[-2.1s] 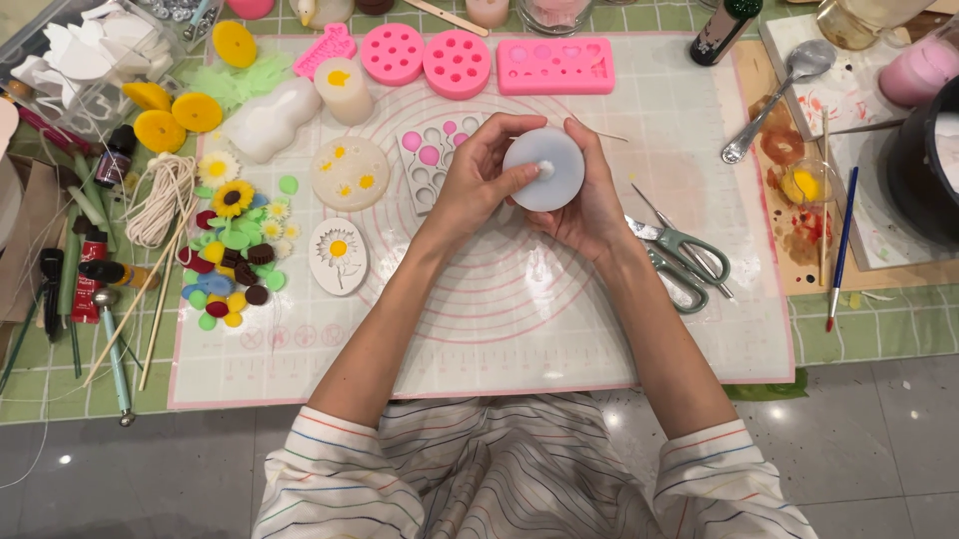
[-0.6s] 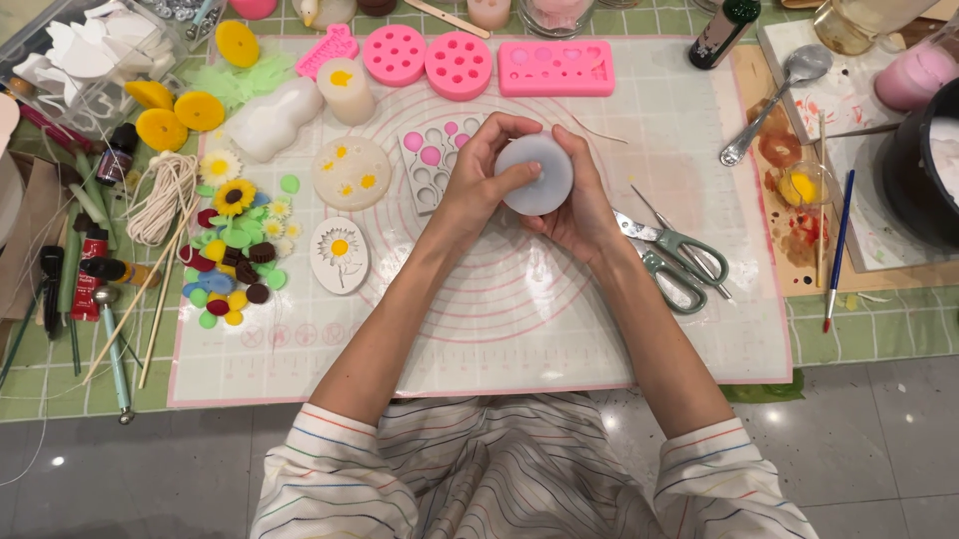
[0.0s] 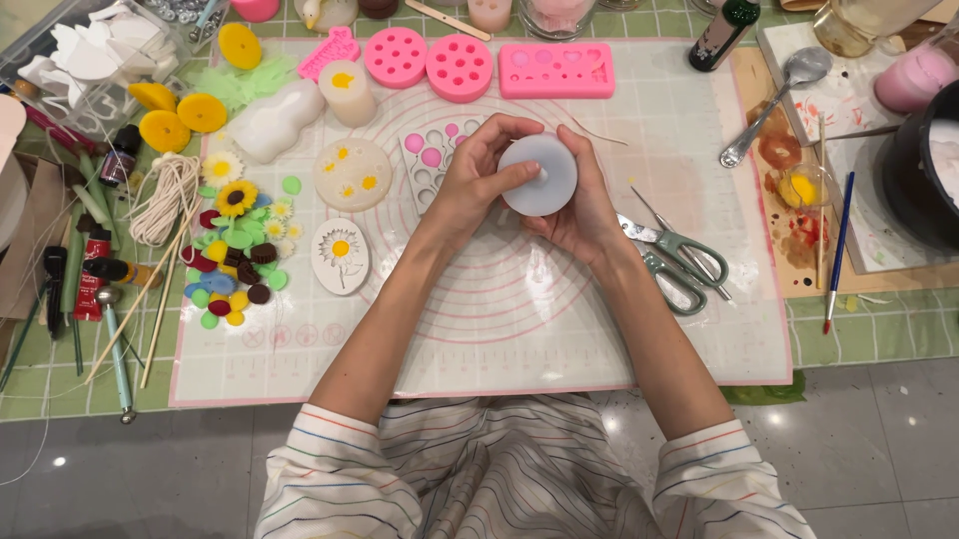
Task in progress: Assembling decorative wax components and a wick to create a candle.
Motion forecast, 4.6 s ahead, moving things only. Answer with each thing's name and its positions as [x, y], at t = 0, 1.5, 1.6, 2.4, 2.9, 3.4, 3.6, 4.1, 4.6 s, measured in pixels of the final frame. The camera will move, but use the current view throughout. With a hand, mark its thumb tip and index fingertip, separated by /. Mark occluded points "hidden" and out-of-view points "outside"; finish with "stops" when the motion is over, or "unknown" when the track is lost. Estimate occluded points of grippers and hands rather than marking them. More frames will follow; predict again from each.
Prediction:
blue candle in translucent round mold: [536, 175] [535, 171] [535, 172] [539, 169] [555, 162] [557, 159] [558, 158] [555, 158] [541, 174]
left hand: [537, 168]/[537, 131] [536, 165]/[537, 125] [538, 168]/[541, 127] [531, 166]/[538, 124] [537, 160]/[530, 162] [541, 177]/[543, 161] [538, 165]/[539, 151] [534, 174]/[535, 111] [541, 188]/[542, 135]
right hand: [569, 124]/[519, 165] [568, 130]/[521, 158] [568, 130]/[521, 159] [573, 129]/[523, 157] [589, 121]/[534, 152] [592, 119]/[535, 144] [594, 118]/[537, 139] [592, 116]/[534, 143] [571, 126]/[516, 171]

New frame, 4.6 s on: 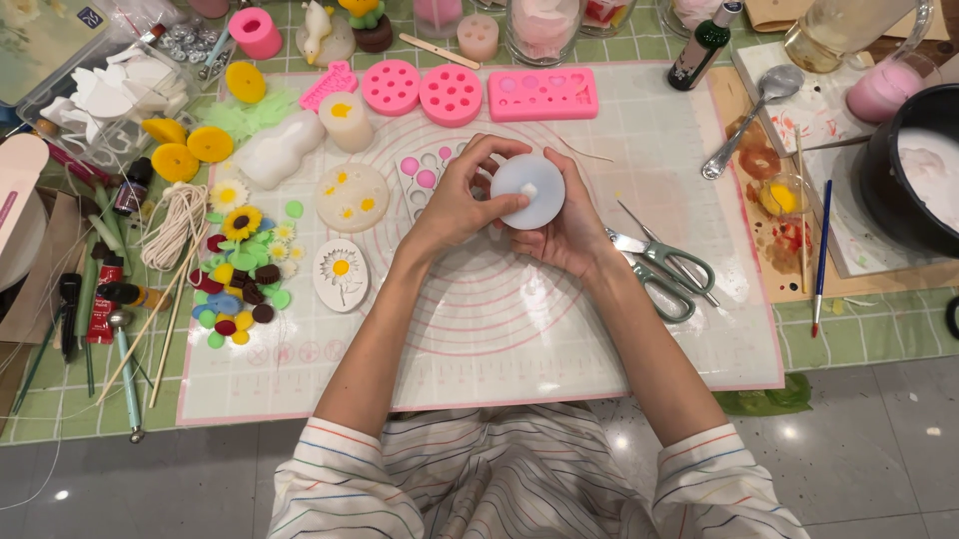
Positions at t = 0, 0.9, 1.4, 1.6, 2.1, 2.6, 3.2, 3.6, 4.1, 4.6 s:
blue candle in translucent round mold: [527, 192] [527, 196] [527, 195] [526, 196] [527, 195] [529, 189] [581, 134] [579, 137] [550, 161] [556, 177]
left hand: [527, 205]/[527, 155] [527, 194]/[530, 159] [527, 197]/[531, 157] [527, 203]/[530, 159] [536, 202]/[533, 158] [534, 188]/[536, 145] [563, 216]/[544, 139] [489, 161]/[507, 116] [514, 167]/[526, 134] [523, 169]/[536, 147]
right hand: [554, 146]/[504, 189] [550, 150]/[496, 185] [550, 150]/[497, 185] [548, 150]/[497, 186] [551, 148]/[508, 187] [561, 156]/[514, 170] [623, 128]/[565, 110] [576, 147]/[588, 91] [523, 196]/[562, 103] [522, 221]/[553, 127]

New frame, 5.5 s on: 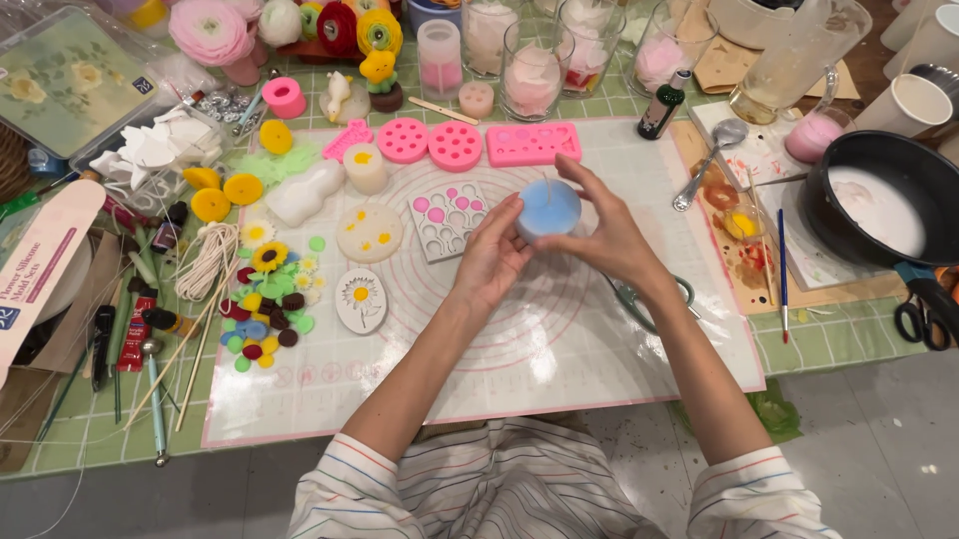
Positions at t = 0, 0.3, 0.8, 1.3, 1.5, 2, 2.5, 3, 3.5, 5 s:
blue candle in translucent round mold: [548, 211] [553, 213] [562, 214] [568, 221] [570, 218] [575, 232] [547, 257] [529, 262] [590, 247] outside
left hand: [511, 203]/[521, 193] [511, 206]/[520, 196] [517, 208]/[521, 203] [522, 214]/[523, 207] [522, 213]/[525, 206] [518, 205]/[505, 185] [536, 239]/[532, 230] [533, 247]/[533, 237] [553, 209]/[545, 198] [688, 18]/[703, 2]
right hand: [539, 246]/[559, 156] [536, 251]/[557, 169] [532, 251]/[562, 180] [549, 214]/[548, 199] [555, 217]/[562, 181] [538, 261]/[551, 205] [521, 282]/[531, 232] [515, 288]/[529, 242] [551, 276]/[561, 211] [858, 43]/[839, 46]

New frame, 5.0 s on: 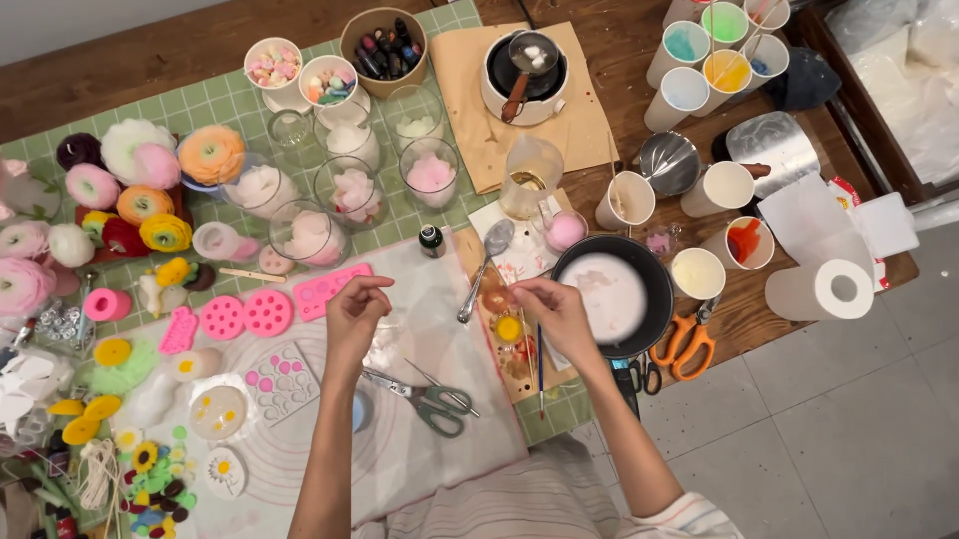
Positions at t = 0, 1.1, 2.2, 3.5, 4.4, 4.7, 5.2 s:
thin wooden stirring stick: [526, 344] [526, 344] [521, 354] [535, 61] [543, 73] [546, 71] [532, 63]
small metal melting pot with wooden handle: [532, 55] [532, 55] [532, 55] [532, 55] [560, 69] stops
left hand: [381, 304]/[390, 285] [485, 364]/[487, 361] [519, 344]/[537, 322] [536, 34]/[532, 50] [548, 38]/[542, 48] [558, 41]/[555, 57] [549, 30]/[541, 54]
right hand: [520, 293]/[512, 289] [540, 414]/[541, 405] [530, 338]/[523, 355] [557, 111]/[554, 119] [528, 111]/[530, 135] [534, 112]/[532, 133] [542, 116]/[541, 135]

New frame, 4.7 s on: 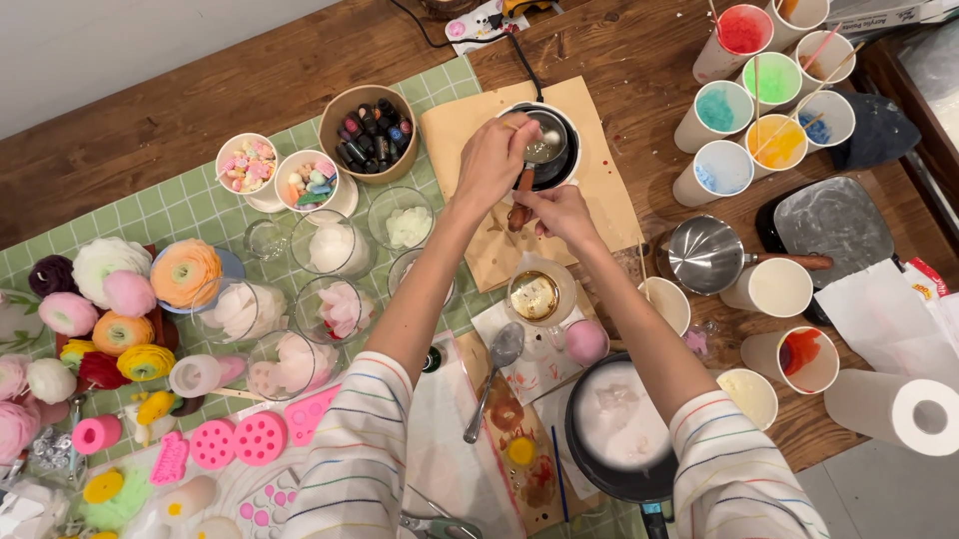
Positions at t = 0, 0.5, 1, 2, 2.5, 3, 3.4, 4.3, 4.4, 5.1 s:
thin wooden stirring stick: [530, 135] [514, 127] [512, 130] [514, 131] [517, 133] [509, 145] [502, 137] [509, 133] [503, 131] [513, 126]
left hand: [531, 122]/[532, 136] [520, 112]/[515, 135] [510, 108]/[507, 128] [510, 112]/[504, 133] [509, 122]/[502, 140] [493, 124]/[489, 136] [499, 102]/[491, 119] [492, 132]/[499, 129] [492, 115]/[493, 117] [508, 115]/[503, 121]
right hand: [517, 192]/[517, 214] [528, 192]/[529, 211] [531, 193]/[534, 211] stops

